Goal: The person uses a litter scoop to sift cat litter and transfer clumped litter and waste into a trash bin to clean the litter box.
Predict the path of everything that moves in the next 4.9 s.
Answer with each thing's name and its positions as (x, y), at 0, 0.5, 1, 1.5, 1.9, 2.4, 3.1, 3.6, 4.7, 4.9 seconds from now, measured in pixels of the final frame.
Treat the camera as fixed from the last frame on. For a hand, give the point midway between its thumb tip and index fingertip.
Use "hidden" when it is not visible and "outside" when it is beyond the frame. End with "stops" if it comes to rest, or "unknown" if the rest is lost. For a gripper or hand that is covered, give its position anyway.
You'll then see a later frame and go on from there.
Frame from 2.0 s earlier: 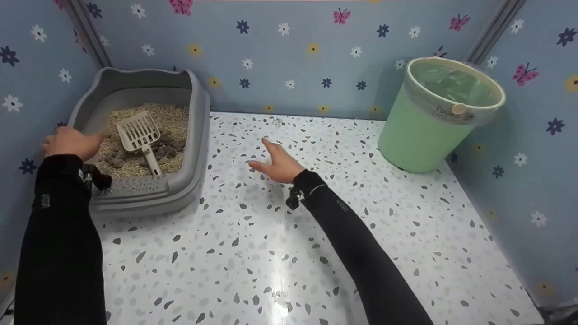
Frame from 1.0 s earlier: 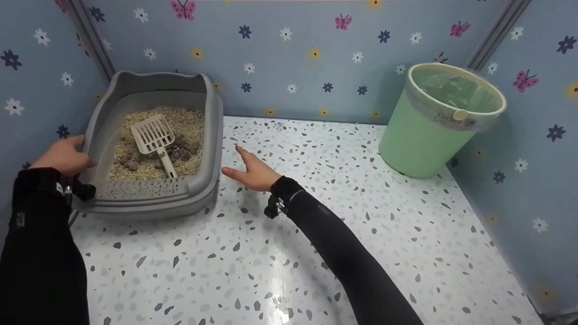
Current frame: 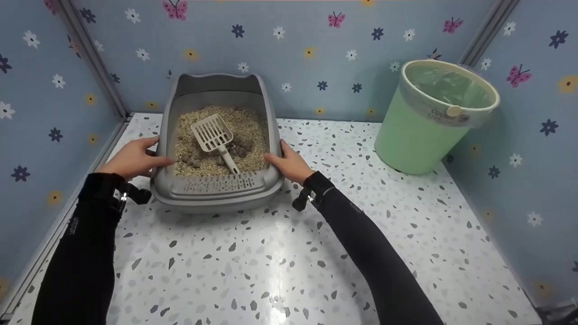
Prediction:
gray litter box: (219, 144) (241, 147) (258, 150) (268, 153) (271, 156) (274, 160) stops
left hand: (162, 143) (185, 146) (200, 150) (211, 156) (217, 161) (219, 167) (219, 167) (219, 167) (217, 166) (214, 160)
right hand: (268, 141) (291, 145) (307, 150) (317, 155) (322, 160) (325, 164) stops

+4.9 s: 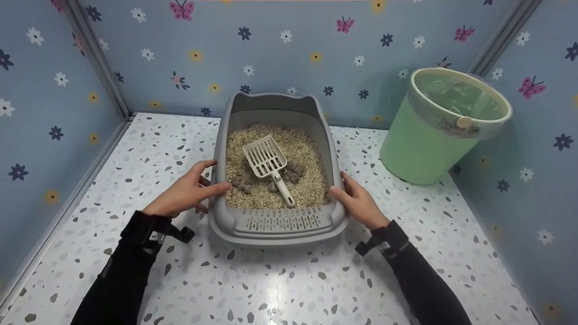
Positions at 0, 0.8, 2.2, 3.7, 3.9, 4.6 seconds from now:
beige slotted litter scoop: (269, 163) (269, 163) (268, 146) hidden (297, 178) (290, 164)
left hand: (216, 166) (217, 149) stops
right hand: (331, 174) (281, 172) (283, 155) unknown

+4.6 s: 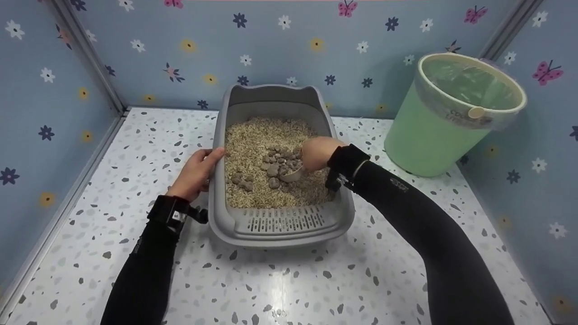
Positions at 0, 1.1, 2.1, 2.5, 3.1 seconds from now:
beige slotted litter scoop: (294, 172) (273, 150) (265, 137) (272, 133) (276, 132)
bunch of litter clumps: (284, 161) (270, 143) (264, 137) (272, 133) (278, 132)
right hand: (305, 160) (284, 158) (272, 150) (281, 147) (283, 147)

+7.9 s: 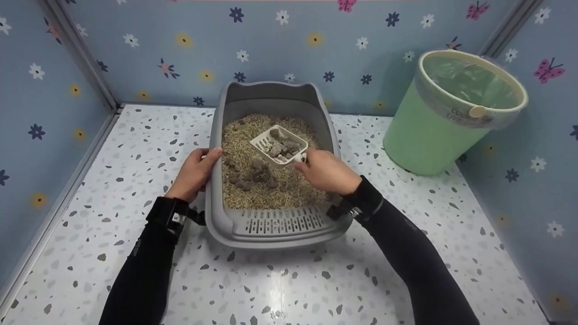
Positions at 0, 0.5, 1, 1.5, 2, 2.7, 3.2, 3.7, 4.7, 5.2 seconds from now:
beige slotted litter scoop: (283, 147) (285, 134) (284, 142) (324, 116) (388, 86) (453, 66) (460, 72) (459, 74) (466, 61) (448, 47)
bunch of litter clumps: (282, 146) (285, 135) (284, 144) (323, 116) (386, 86) (451, 65) (460, 73) (452, 81) hidden hidden
right hand: (292, 158) (293, 154) (295, 155) (335, 133) (391, 107) (453, 86) (471, 91) (470, 97) (477, 91) (449, 74)

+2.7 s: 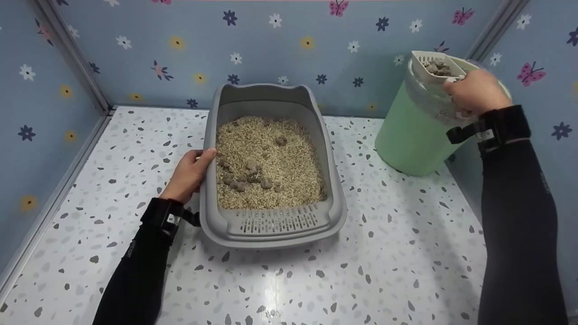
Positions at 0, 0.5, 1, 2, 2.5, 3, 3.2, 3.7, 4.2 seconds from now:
beige slotted litter scoop: (440, 70) (447, 75) (446, 77) (452, 64) (435, 51) (369, 72) (333, 95) (289, 166) (298, 190)
bunch of litter clumps: (438, 68) (447, 76) (440, 84) hidden hidden hidden hidden hidden hidden
right hand: (441, 88) (458, 93) (457, 99) (463, 93) (436, 77) (376, 96) (344, 115) (304, 168) (312, 172)

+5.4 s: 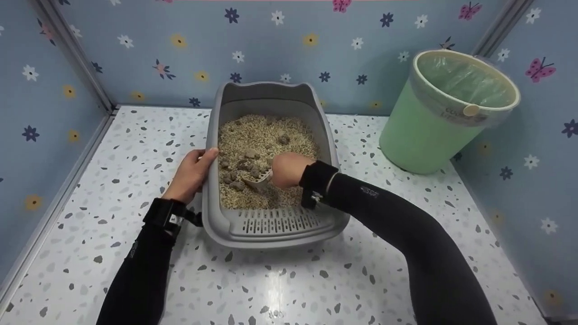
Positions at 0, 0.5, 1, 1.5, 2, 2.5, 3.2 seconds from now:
beige slotted litter scoop: (258, 179) (250, 163) (248, 158) (246, 156) (246, 155) (245, 156) (253, 138)
bunch of litter clumps: (250, 163) (246, 156) (245, 153) (244, 153) (244, 150) (245, 151) (253, 139)
right hand: (276, 173) (264, 168) (259, 163) (254, 162) (253, 161) (252, 162) (260, 154)

